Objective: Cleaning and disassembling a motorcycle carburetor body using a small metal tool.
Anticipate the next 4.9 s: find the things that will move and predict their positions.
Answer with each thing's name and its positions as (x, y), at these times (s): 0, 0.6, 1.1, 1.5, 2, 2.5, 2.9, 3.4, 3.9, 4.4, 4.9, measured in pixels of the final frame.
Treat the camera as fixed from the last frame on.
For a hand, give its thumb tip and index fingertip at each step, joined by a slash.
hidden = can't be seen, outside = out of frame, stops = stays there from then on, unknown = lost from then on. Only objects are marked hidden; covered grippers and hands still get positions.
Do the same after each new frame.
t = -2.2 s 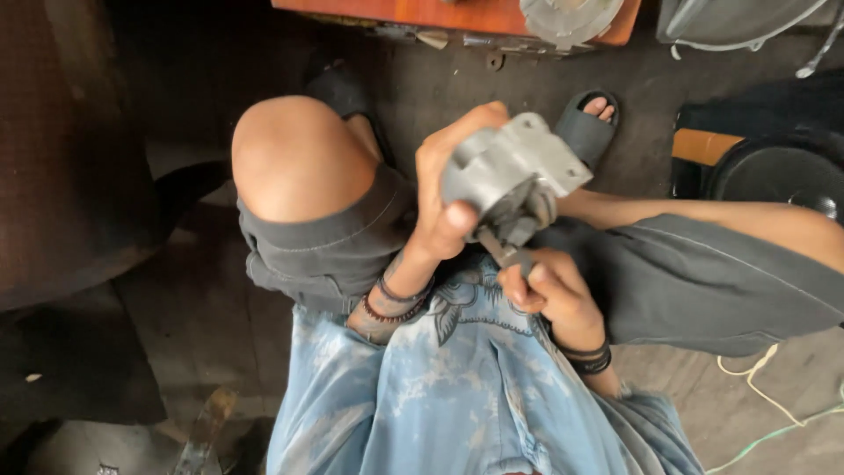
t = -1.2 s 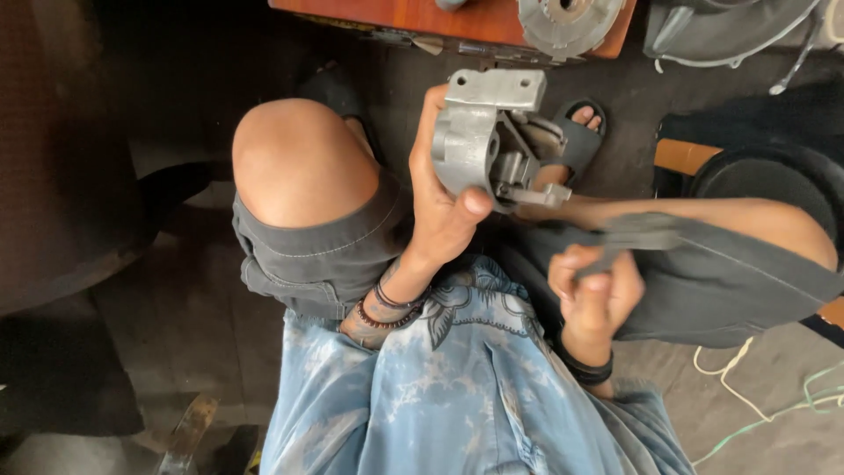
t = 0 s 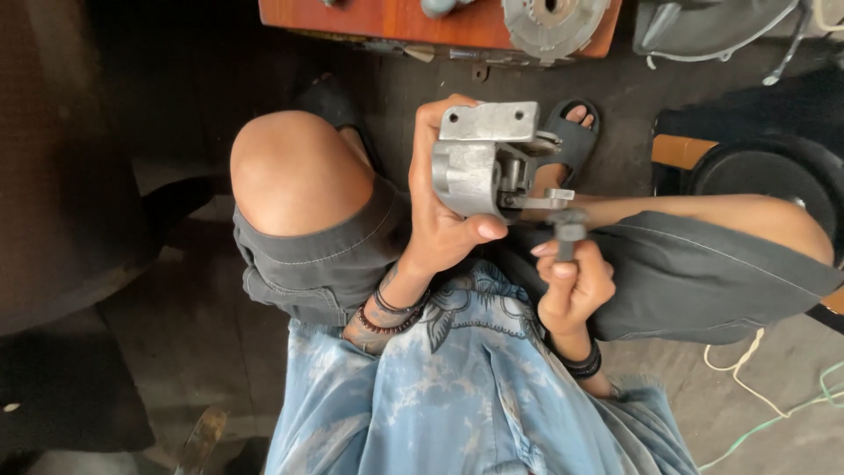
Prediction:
silver metal carburetor body: (488, 162) (488, 162) (481, 152) (479, 158) (483, 158) (489, 156) (464, 176) (470, 207) (472, 194) (492, 172) (486, 173)
small dark cleaning brush: (567, 240) (536, 246) (536, 242) (553, 243) (533, 245) (534, 246) (627, 211) (574, 249) (525, 252) (535, 265) (516, 264)
left hand: (499, 234)/(474, 114) (497, 237)/(473, 116) (478, 219)/(464, 105) (486, 228)/(466, 110) (483, 222)/(467, 107) (482, 226)/(474, 108) (481, 261)/(449, 122) (461, 290)/(472, 146) (456, 223)/(491, 144) (499, 170)/(511, 137) (475, 178)/(498, 129)
right hand: (559, 259)/(536, 250) (540, 260)/(518, 257) (544, 261)/(520, 253) (549, 261)/(527, 251) (537, 256)/(518, 256) (540, 258)/(518, 255) (611, 244)/(586, 239) (584, 272)/(548, 273) (547, 267)/(516, 264) (563, 281)/(541, 278) (543, 279)/(522, 278)

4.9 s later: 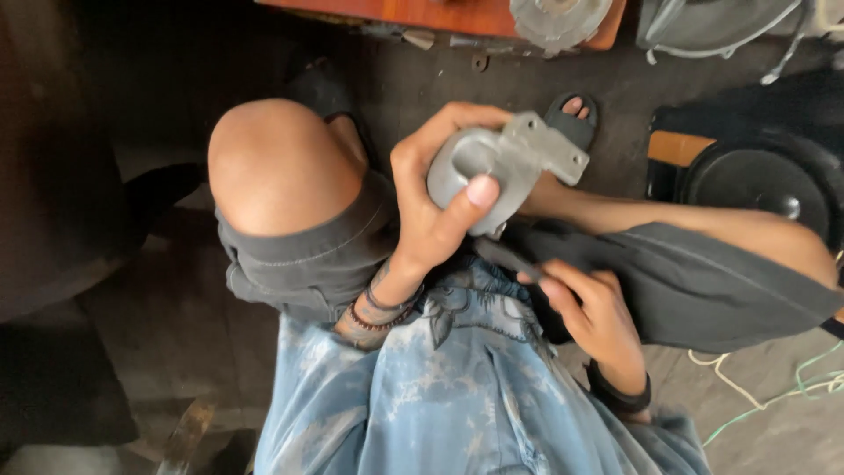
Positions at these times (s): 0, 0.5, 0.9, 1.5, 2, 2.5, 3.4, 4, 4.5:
silver metal carburetor body: (498, 172) (503, 172) (513, 199) (501, 205) (483, 184) (478, 134) (475, 133) (466, 131) (472, 131)
small dark cleaning brush: (517, 263) (534, 260) (530, 261) (513, 276) (540, 236) (547, 220) (588, 223) (536, 220) (532, 225)
left hand: (491, 178)/(511, 124) (504, 169)/(519, 138) (525, 229)/(527, 148) (508, 254)/(506, 151) (466, 225)/(482, 127) (467, 189)/(466, 104) (463, 197)/(476, 95) (471, 200)/(458, 86) (467, 195)/(469, 93)
right hand: (545, 278)/(522, 277) (567, 268)/(553, 269) (542, 272)/(525, 292) (523, 285)/(511, 309) (555, 255)/(538, 284) (562, 245)/(533, 244) (594, 251)/(561, 247) (549, 240)/(522, 243) (542, 242)/(517, 244)

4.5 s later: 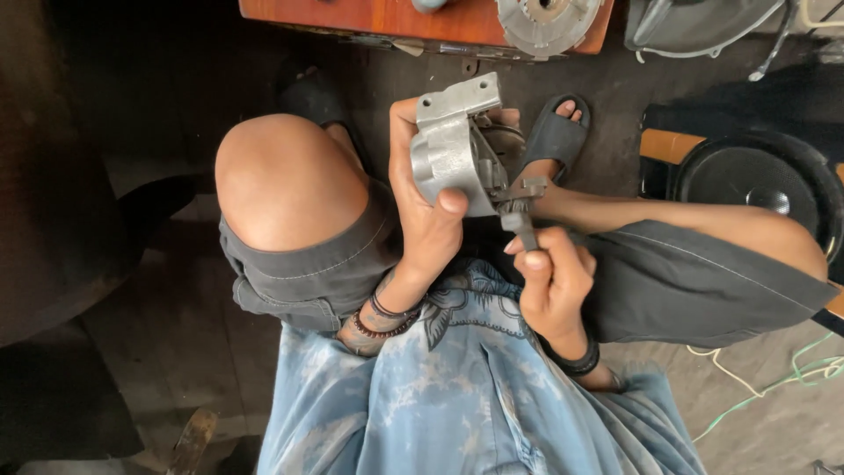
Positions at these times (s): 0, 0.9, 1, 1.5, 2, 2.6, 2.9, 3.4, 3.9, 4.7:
silver metal carburetor body: (462, 148) (447, 152) (452, 148) outside outside outside outside outside (659, 7) (603, 25)
small dark cleaning brush: (525, 231) (506, 230) (560, 215) (799, 144) (770, 71) (746, 71) (679, 83) (702, 79) (679, 147) (630, 206)
left hand: (457, 211)/(459, 109) (435, 180)/(452, 101) (427, 173)/(447, 103) (632, 71)/outside (829, 72)/outside (767, 169)/outside (780, 127)/outside outside outside outside
right hand: (535, 248)/(511, 250) (527, 247)/(503, 257) (582, 249)/(547, 233) outside outside (718, 122)/(766, 69) (657, 127)/(692, 110) (696, 107)/(737, 61) (694, 165)/(698, 131) (640, 228)/(659, 196)

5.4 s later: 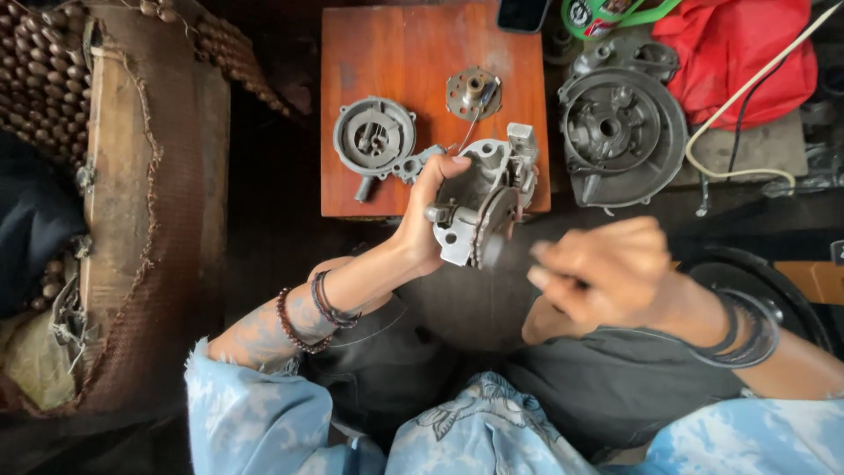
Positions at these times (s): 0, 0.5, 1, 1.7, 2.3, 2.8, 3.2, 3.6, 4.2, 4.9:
silver metal carburetor body: (481, 198) (485, 205) (504, 210) (509, 205) (502, 204) (503, 157) (503, 153) (486, 158) (481, 162) (498, 162)
small dark cleaning brush: (525, 260) (543, 238) (591, 218) (626, 206) (550, 221) (584, 191) (556, 203) (562, 151) (557, 168) (575, 166)
left hand: (482, 155)/(514, 176) (478, 155)/(505, 178) (491, 169)/(533, 177) (498, 171)/(528, 163) (486, 173)/(531, 155) (475, 154)/(482, 114) (536, 209)/(482, 94) (521, 194)/(477, 113) (509, 185)/(476, 124) (516, 171)/(505, 118)
right hand: (533, 266)/(540, 257) (555, 251)/(564, 239) (595, 240)/(586, 220) (621, 231)/(612, 202) (545, 241)/(552, 231) (576, 233)/(593, 235) (549, 222)/(552, 244) (577, 187)/(575, 213) (570, 177)/(583, 177) (596, 167)/(598, 177)

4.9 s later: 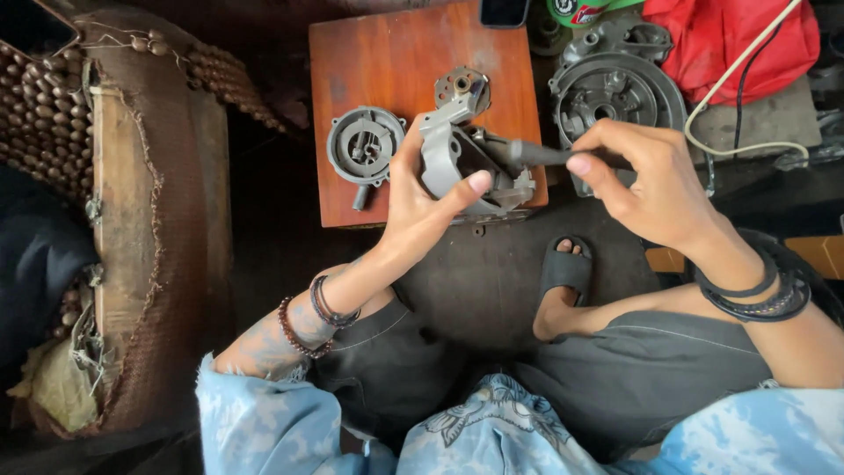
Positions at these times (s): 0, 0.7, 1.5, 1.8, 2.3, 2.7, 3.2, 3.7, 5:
silver metal carburetor body: (470, 161) (485, 182) (480, 192) (467, 175) (460, 180) (462, 186) (462, 182) (473, 201) (468, 209)
small dark cleaning brush: (554, 157) (575, 174) (563, 188) (583, 173) (505, 228) (504, 206) (495, 237) (495, 261) (513, 226)
left hand: (486, 169)/(474, 117) (511, 187)/(501, 144) (512, 213)/(488, 155) (494, 189)/(464, 126) (438, 130)/(489, 125) (444, 132)/(495, 125) (445, 127)/(499, 124) (463, 139)/(521, 137) (451, 148)/(514, 138)
right hand: (573, 156)/(578, 166) (562, 173)/(581, 167) (550, 183)/(575, 181) (581, 166)/(609, 169) (507, 247)/(522, 240) (515, 229)/(527, 222) (503, 247)/(527, 248) (509, 268)/(520, 265) (525, 241)/(544, 242)

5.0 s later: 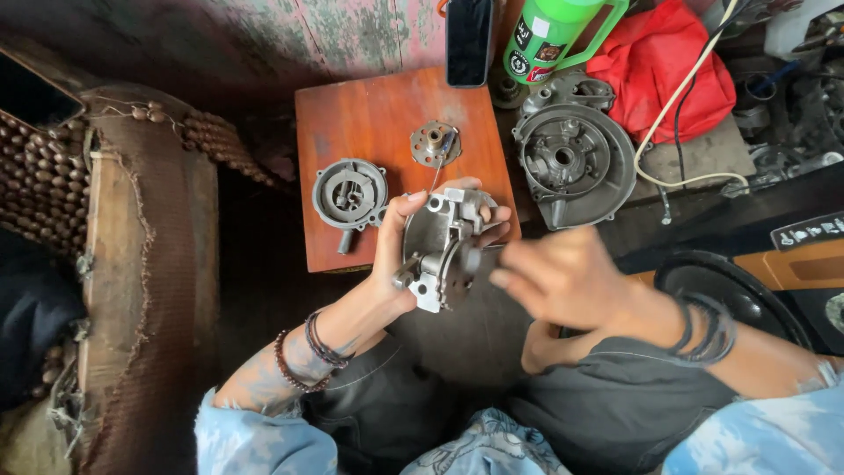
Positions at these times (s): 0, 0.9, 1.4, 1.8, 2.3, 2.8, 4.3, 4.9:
silver metal carburetor body: (443, 247) (445, 254) (441, 253) (451, 247) (444, 238) (452, 227) (465, 247) (470, 280)
small dark cleaning brush: (485, 260) (482, 270) (490, 250) (505, 243) (503, 276) (593, 289) (674, 312) (692, 318)
left hand: (424, 193)/(479, 182) (426, 200)/(479, 190) (422, 199)/(479, 188) (429, 208)/(473, 176) (417, 194)/(461, 173) (431, 174)/(472, 169) (446, 183)/(483, 197) (454, 228)/(484, 211)
right hand: (497, 272)/(515, 272) (493, 284)/(507, 286) (499, 259)/(519, 264) (514, 258)/(527, 257) (513, 285)/(522, 278) (518, 325)/(597, 301) (572, 317)/(613, 314) (514, 309)/(537, 308)

